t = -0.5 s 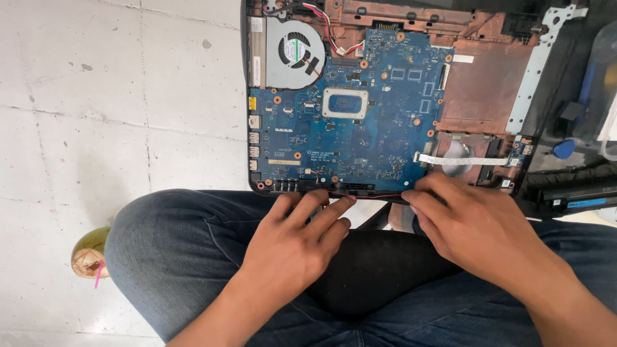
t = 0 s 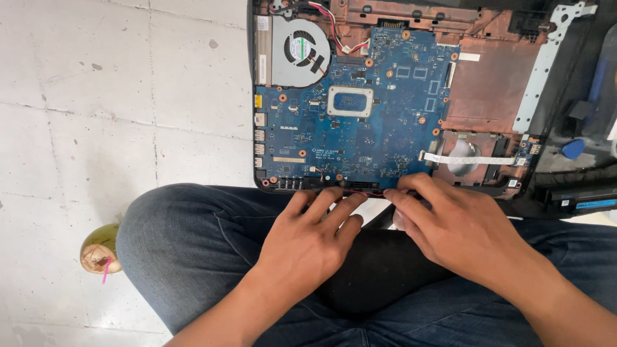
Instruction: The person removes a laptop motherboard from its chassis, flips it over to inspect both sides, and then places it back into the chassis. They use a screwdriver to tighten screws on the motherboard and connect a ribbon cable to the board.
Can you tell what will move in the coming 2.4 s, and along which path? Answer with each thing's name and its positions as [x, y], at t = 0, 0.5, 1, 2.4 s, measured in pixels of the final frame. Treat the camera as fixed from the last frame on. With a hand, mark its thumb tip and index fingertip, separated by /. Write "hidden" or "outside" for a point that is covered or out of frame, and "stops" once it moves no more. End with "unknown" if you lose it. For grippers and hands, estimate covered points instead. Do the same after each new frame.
left hand: [353, 216]/[350, 222] [354, 217]/[350, 221] [344, 212]/[337, 217] [340, 209]/[336, 220]
right hand: [400, 215]/[393, 192] [399, 214]/[388, 194] [389, 210]/[384, 189] [397, 213]/[389, 182]

